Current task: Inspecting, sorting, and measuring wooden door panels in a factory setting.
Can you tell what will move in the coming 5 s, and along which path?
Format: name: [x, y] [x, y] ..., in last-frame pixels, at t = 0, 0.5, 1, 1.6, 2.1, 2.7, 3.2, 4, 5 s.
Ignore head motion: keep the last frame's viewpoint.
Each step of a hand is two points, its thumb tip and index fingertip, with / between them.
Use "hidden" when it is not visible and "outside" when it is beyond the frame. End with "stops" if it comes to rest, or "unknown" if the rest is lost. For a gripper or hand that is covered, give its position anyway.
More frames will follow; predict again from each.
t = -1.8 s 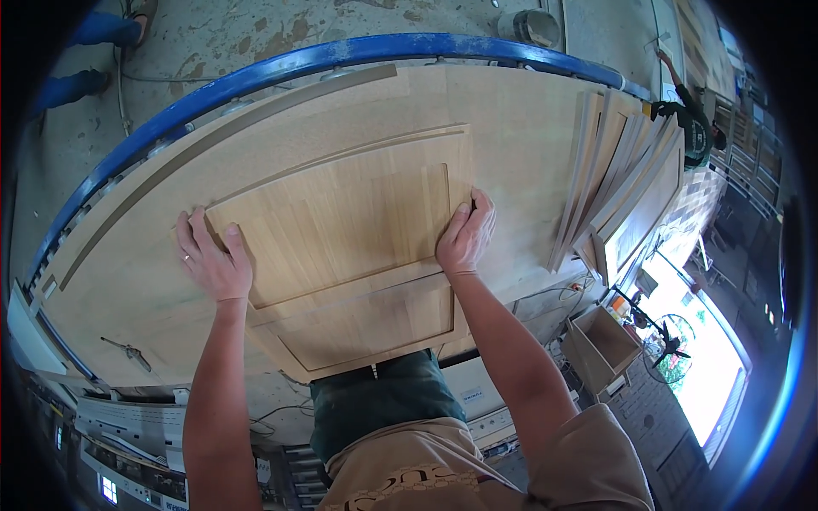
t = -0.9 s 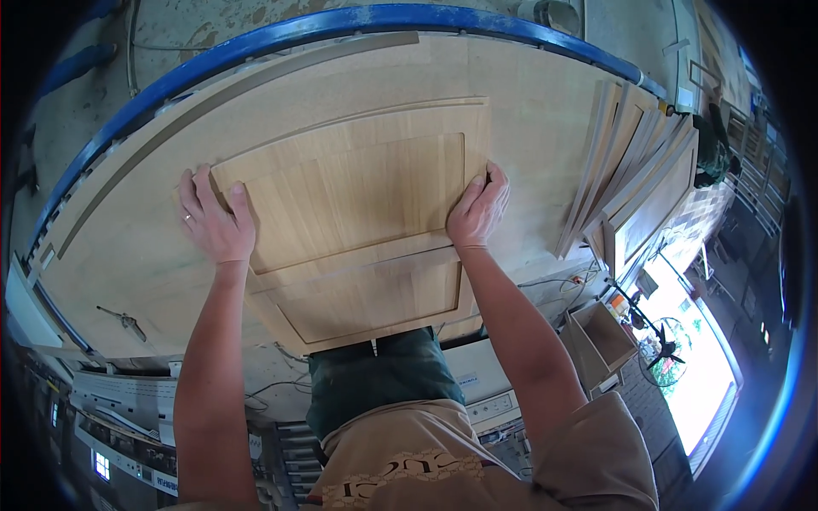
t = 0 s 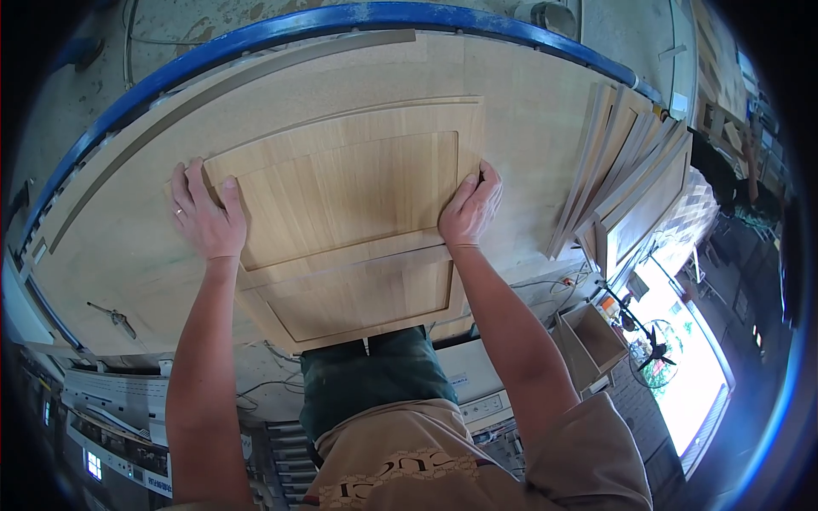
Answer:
right hand: [471, 178]/[484, 161] [473, 175]/[485, 160] [473, 170]/[485, 157] [476, 162]/[489, 150] [482, 160]/[496, 147] [477, 164]/[490, 150] stops

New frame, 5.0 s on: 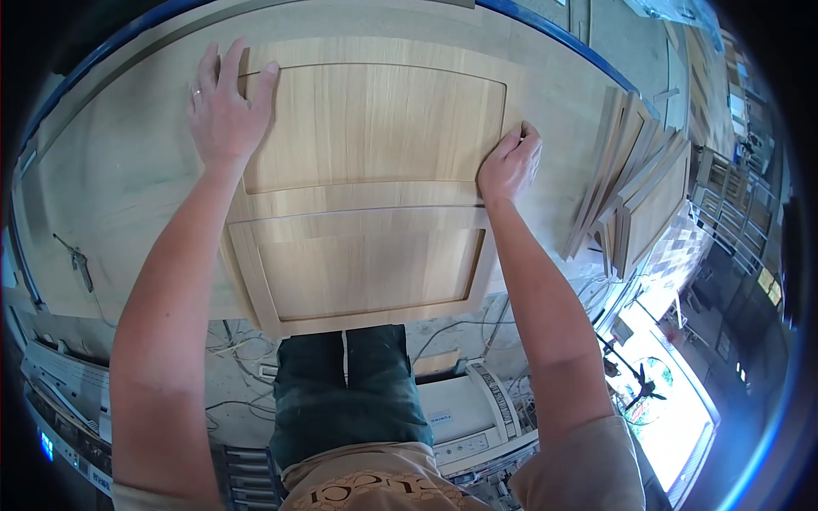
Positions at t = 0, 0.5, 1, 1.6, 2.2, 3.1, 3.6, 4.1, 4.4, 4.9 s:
light wooden cabinet door panel: [380, 124] [371, 125] [370, 124] [371, 127] [371, 119] [360, 119] [360, 119] [401, 114] [395, 113] [358, 119]
light wooden cabinet door panel: [371, 273] [371, 273] [371, 273] [371, 273] [371, 273] [371, 273] [371, 273] [389, 252] [385, 252] [359, 269]
left hand: [270, 68]/[239, 40] [260, 71]/[204, 57] [246, 69]/[215, 84] [244, 76]/[216, 89] [239, 75]/[216, 76] [198, 197]/[176, 193] [247, 287]/[228, 278] [218, 212]/[211, 195] [202, 188]/[209, 173] [233, 187]/[208, 169]
right hand: [514, 131]/[523, 124] [516, 129]/[526, 124] [514, 129]/[524, 125] [512, 135]/[522, 128] [513, 128]/[521, 119] [490, 132]/[506, 114] [394, 142]/[400, 113] [516, 171]/[523, 162] [502, 169]/[505, 161] [494, 163]/[495, 156]

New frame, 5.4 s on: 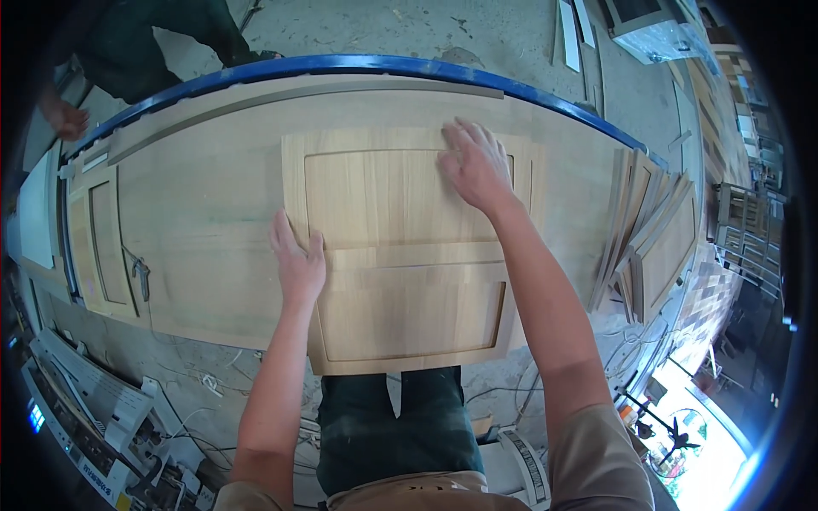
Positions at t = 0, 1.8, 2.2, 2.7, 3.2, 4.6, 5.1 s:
light wooden cabinet door panel: [406, 195] [411, 207] [422, 207] stops
left hand: [316, 236]/[279, 213] [398, 202]/[381, 161] [226, 262]/[205, 255] [233, 270]/[208, 266] [236, 270]/[213, 265] [235, 270]/[212, 265] [234, 264]/[211, 261]
right hand: [451, 153]/[456, 127] [429, 155]/[431, 131] [555, 245]/[567, 232] [544, 252]/[563, 236] stops

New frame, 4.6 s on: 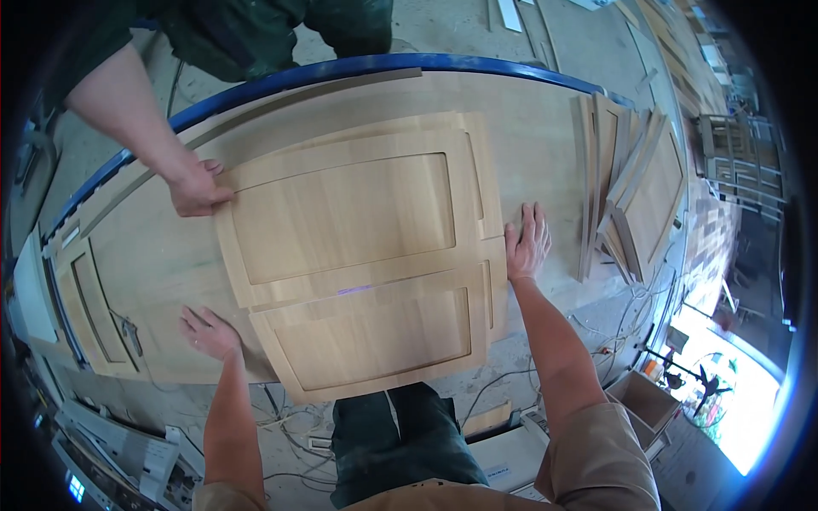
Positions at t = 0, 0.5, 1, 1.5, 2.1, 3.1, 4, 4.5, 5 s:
left hand: [203, 309]/[183, 308] [201, 303]/[181, 305] [202, 303]/[181, 304] [369, 334]/[347, 300] [390, 320]/[362, 282] [394, 341]/[373, 304] [357, 457]/[344, 448] [370, 451]/[357, 438] [387, 356]/[361, 317]

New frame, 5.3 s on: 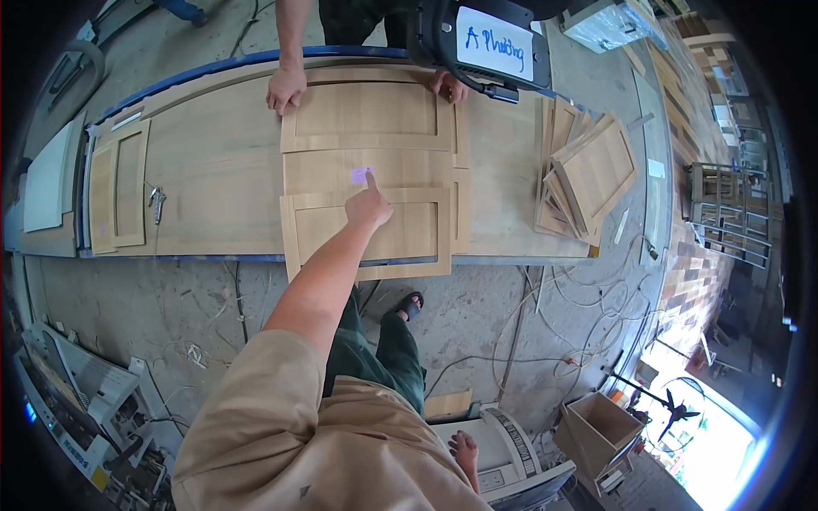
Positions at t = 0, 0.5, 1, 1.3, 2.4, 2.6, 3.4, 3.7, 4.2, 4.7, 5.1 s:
left hand: [384, 207]/[366, 173] [383, 204]/[370, 169] [343, 258]/[343, 244] [288, 321]/[284, 316] [342, 366]/[336, 359] [340, 365]/[333, 357] [361, 255]/[350, 227] [378, 200]/[368, 173] [376, 239]/[367, 233] [372, 262]/[376, 265] [368, 255]/[368, 255]
right hand: [459, 433]/[457, 429] [452, 420]/[450, 416] [449, 398]/[447, 392] [461, 378]/[457, 375] [503, 368]/[498, 365] [500, 367]/[495, 362] [497, 380]/[492, 378] [495, 385]/[491, 382] [488, 362]/[483, 358] [495, 381]/[492, 377] [506, 378]/[503, 373]

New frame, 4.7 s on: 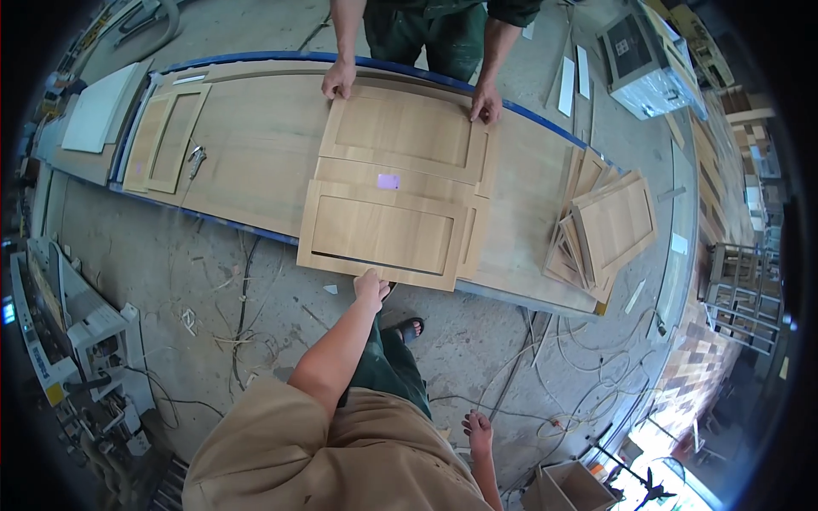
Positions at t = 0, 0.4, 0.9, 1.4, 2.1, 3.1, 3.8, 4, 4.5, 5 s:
left hand: [380, 268]/[383, 273] [378, 260]/[378, 261] [378, 276]/[373, 279] [330, 376]/[333, 373] [330, 421]/[333, 414] [277, 387]/[283, 391] [315, 339]/[311, 342] [314, 343]/[310, 342] [337, 274]/[333, 275] [314, 216]/[314, 227]
right hand: [473, 416]/[471, 411] [485, 414]/[483, 410] [479, 428]/[477, 424] [456, 432]/[456, 425] [440, 349]/[438, 338] [425, 436]/[428, 429] [474, 420]/[470, 421] [466, 412]/[460, 411] [474, 384]/[469, 384] [420, 393]/[420, 390]

